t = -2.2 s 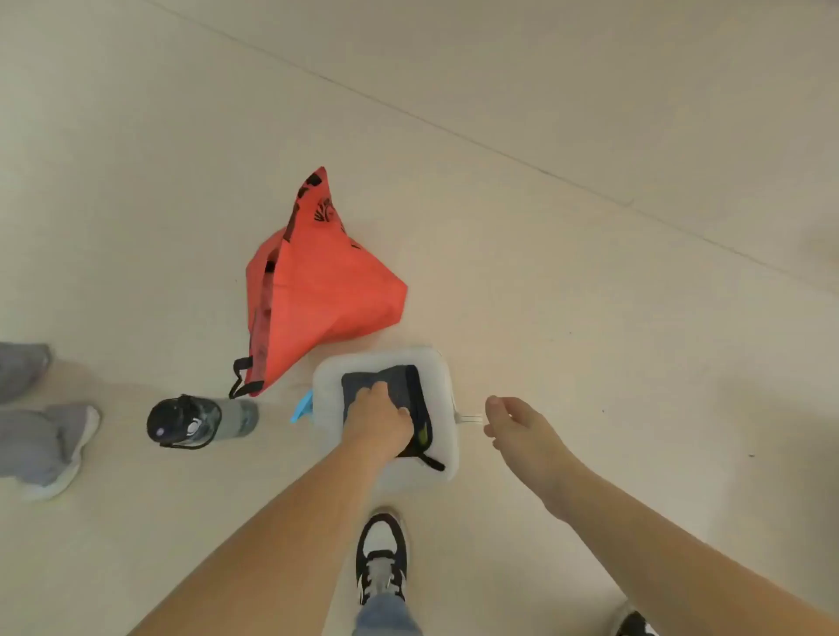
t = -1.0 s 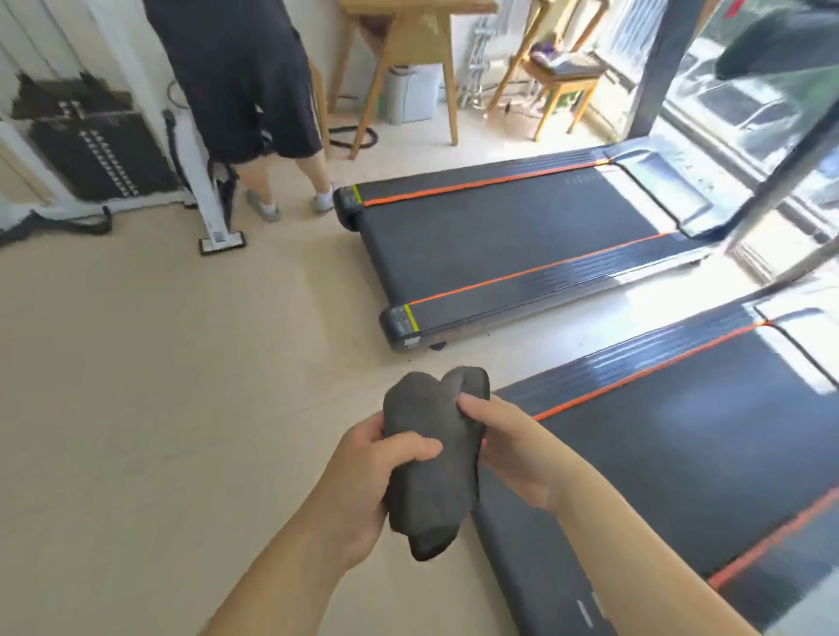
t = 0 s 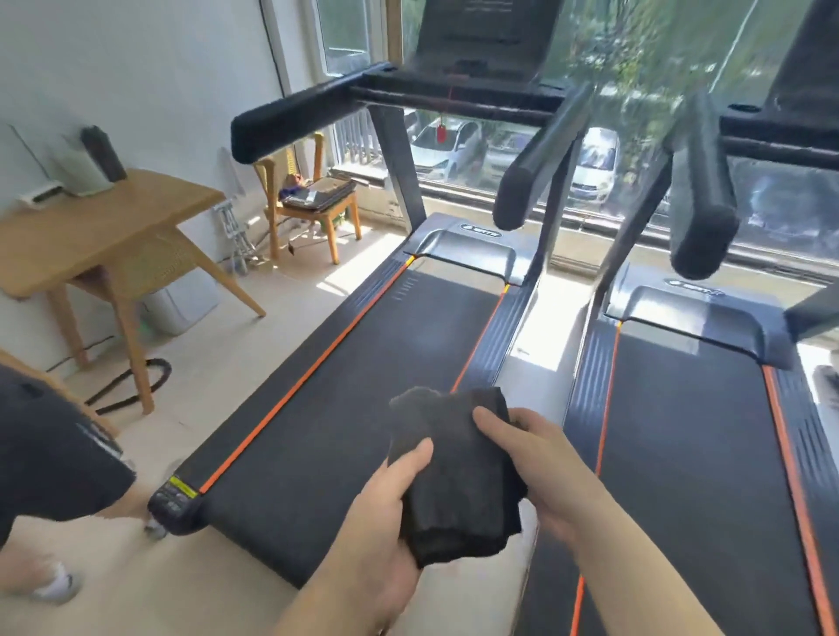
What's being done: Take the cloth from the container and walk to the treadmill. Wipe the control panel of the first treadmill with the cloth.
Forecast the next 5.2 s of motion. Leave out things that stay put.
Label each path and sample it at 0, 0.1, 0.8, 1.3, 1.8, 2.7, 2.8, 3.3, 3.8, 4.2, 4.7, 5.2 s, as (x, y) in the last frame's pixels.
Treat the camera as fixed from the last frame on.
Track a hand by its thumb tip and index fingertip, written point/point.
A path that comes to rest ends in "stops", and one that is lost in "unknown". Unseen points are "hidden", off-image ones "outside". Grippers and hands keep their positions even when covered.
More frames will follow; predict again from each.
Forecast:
dark gray cloth with green underside: (456, 472) (437, 418) (361, 156) (404, 7) outside outside outside (461, 13) (460, 2) outside outside outside
left hand: (435, 444)/(452, 440) (419, 383)/(436, 387) (356, 130)/(367, 128) outside outside outside outside (447, 26)/(464, 10) (447, 17)/outside outside outside outside
right hand: (474, 409)/(476, 419) (460, 360)/(470, 368) (373, 138)/(368, 160) outside outside outside outside outside outside outside outside outside

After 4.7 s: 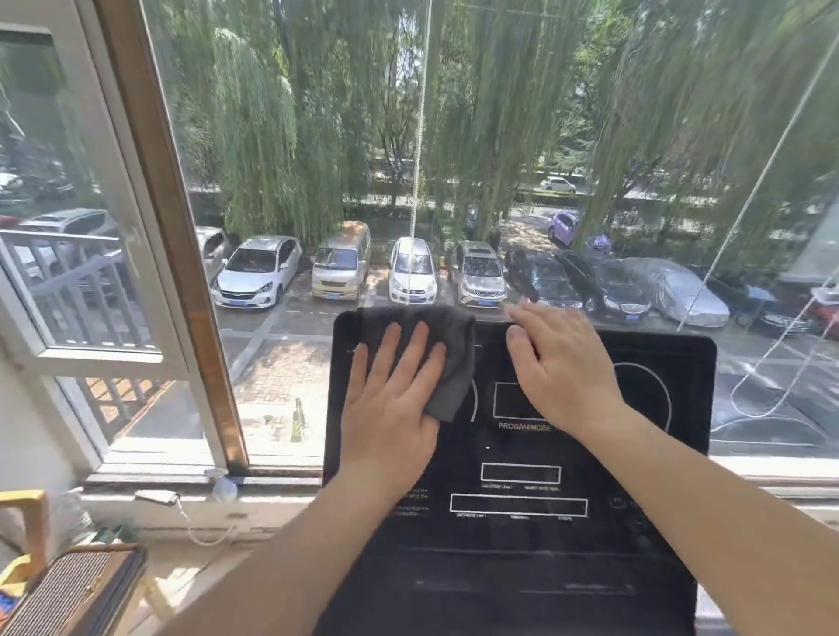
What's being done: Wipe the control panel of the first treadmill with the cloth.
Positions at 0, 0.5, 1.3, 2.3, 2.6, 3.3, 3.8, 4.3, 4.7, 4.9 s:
dark gray cloth with green underside: (419, 357) (445, 349) (400, 522) (461, 447) (465, 350) (592, 428) (669, 429) (708, 462) (630, 360) (715, 518)
left hand: (421, 401)/(435, 345) (438, 389)/(453, 342) (342, 535)/(397, 529) (426, 489)/(470, 449) (443, 397)/(467, 345) (575, 482)/(599, 432) (638, 465)/(668, 437) (682, 489)/(707, 471) (619, 405)/(645, 354) (672, 529)/(690, 526)
right hand: (519, 329)/(509, 311) (541, 334)/(531, 317) (516, 334)/(532, 321) (528, 340)/(531, 319) (633, 328)/(624, 323) (694, 341)/(645, 327) (719, 331)/(672, 328) (715, 326)/(670, 328) (712, 329)/(670, 337) (710, 328)/(670, 325)

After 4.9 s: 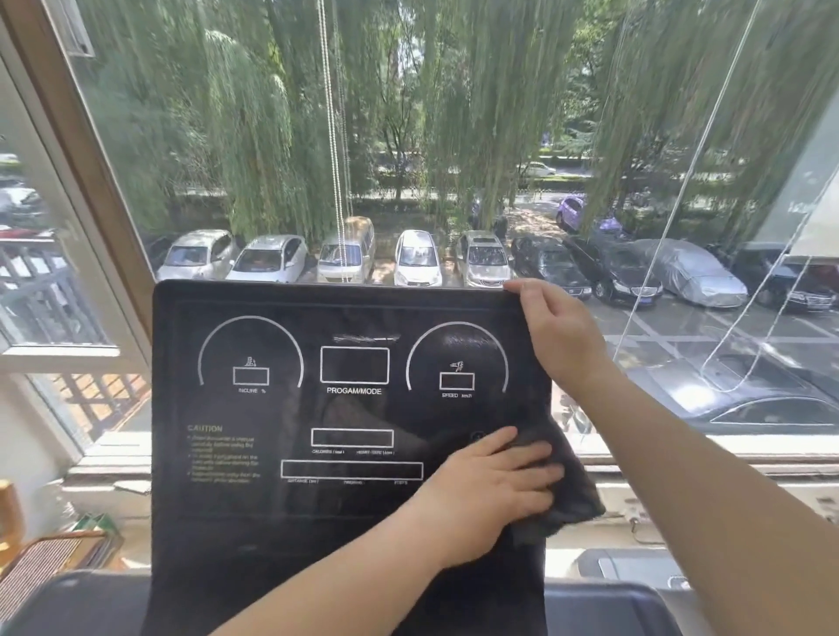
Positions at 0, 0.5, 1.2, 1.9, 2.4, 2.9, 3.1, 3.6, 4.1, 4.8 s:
dark gray cloth with green underside: (551, 479) (484, 465) (499, 451) (395, 550) (487, 562) (333, 551) (461, 557) (368, 553) (326, 459) (285, 506)
left hand: (504, 491)/(531, 488) (446, 502)/(483, 474) (463, 478)/(490, 461) (391, 583)/(387, 579) (480, 631)/(492, 603) (324, 583)/(331, 574) (459, 614)/(465, 590) (350, 600)/(357, 574) (331, 504)/(337, 477) (244, 535)/(281, 512)
right hand: (529, 281)/(502, 282) (546, 345)/(554, 322) (533, 448)/(525, 455) (553, 443)/(526, 445) (546, 513)/(547, 528) (545, 498)/(523, 516) (545, 499)/(528, 515) (434, 501)/(425, 507) (395, 483)/(376, 494) (336, 529)/(319, 581)

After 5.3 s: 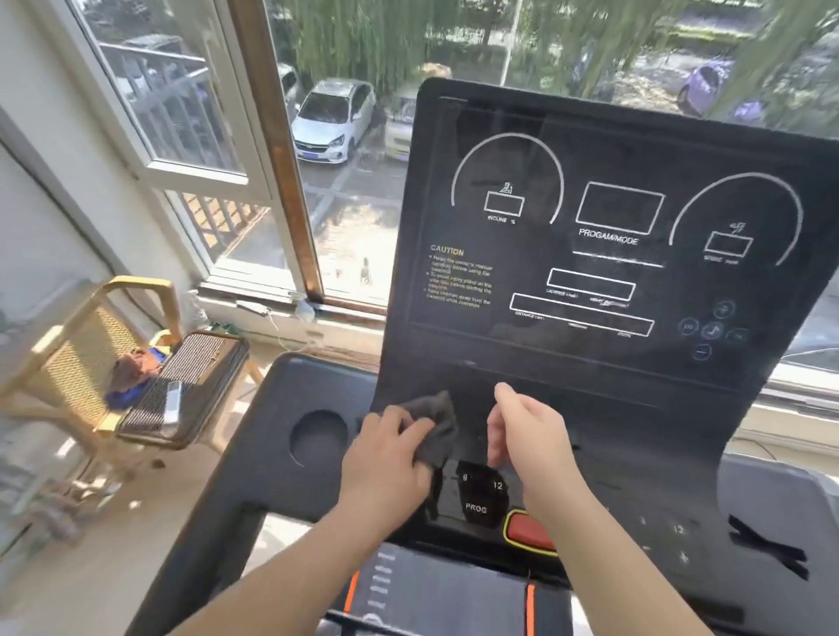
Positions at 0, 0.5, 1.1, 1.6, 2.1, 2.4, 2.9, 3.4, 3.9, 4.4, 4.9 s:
dark gray cloth with green underside: (419, 428) (435, 441) (406, 456) (404, 462) (400, 458) (464, 474) (637, 512) (706, 554) (684, 482) (610, 430) (455, 410)
left hand: (420, 462)/(432, 427) (443, 463)/(442, 436) (350, 437)/(358, 441) (355, 452)/(358, 447) (357, 453)/(359, 448) (406, 431)/(415, 435) (499, 480)/(507, 490) (587, 517)/(596, 528) (601, 483)/(607, 468) (555, 464)/(562, 451) (434, 450)/(445, 440)
right hand: (500, 390)/(494, 425) (490, 440)/(481, 461) (378, 519)/(400, 484) (408, 486)/(411, 478) (384, 485)/(404, 464) (468, 491)/(460, 465) (642, 527)/(646, 520) (718, 526)/(718, 522) (685, 479)/(688, 467) (604, 449)/(612, 443) (461, 463)/(464, 448)

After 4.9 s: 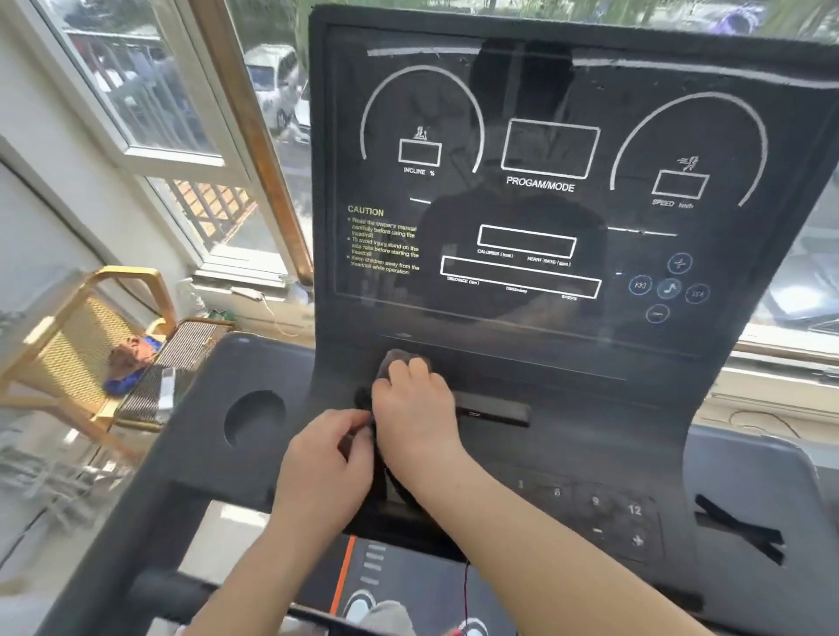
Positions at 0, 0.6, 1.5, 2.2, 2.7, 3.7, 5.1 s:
dark gray cloth with green underside: (391, 387) (442, 477) (420, 406) (434, 413) (402, 432) (267, 96) (379, 33)
left hand: (362, 429)/(375, 418) (383, 433)/(398, 428) (394, 367)/(402, 368) (356, 437)/(382, 354) (317, 334)/(353, 357) (352, 69)/(347, 50) (411, 76)/outside
right hand: (397, 442)/(399, 426) (433, 460)/(443, 460) (455, 337)/(431, 345) (483, 333)/(439, 370) (459, 316)/(395, 372) (509, 8)/outside (529, 22)/outside

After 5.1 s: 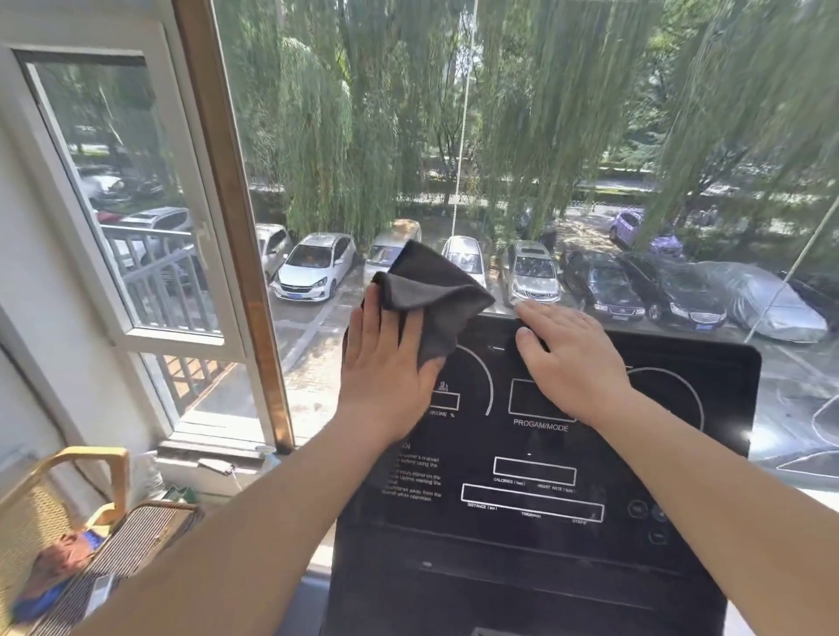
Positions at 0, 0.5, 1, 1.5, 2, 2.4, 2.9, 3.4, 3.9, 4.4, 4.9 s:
dark gray cloth with green underside: (413, 321) (497, 360) (654, 395) (576, 406) (663, 546) (581, 590) (378, 605) outside outside outside outside
left hand: (437, 350)/(411, 298) (521, 366)/(499, 314) (698, 416)/(669, 363) (593, 421)/(575, 372) (702, 590)/(697, 544) (585, 595)/(584, 587) (354, 589)/(349, 575) outside (449, 620)/(460, 601) outside outside
right hand: (522, 328)/(516, 299) (712, 355)/(701, 342) (798, 347)/(757, 333) (762, 455)/(759, 486) (791, 567)/(763, 575) (730, 619)/outside (508, 614)/outside outside outside outside outside

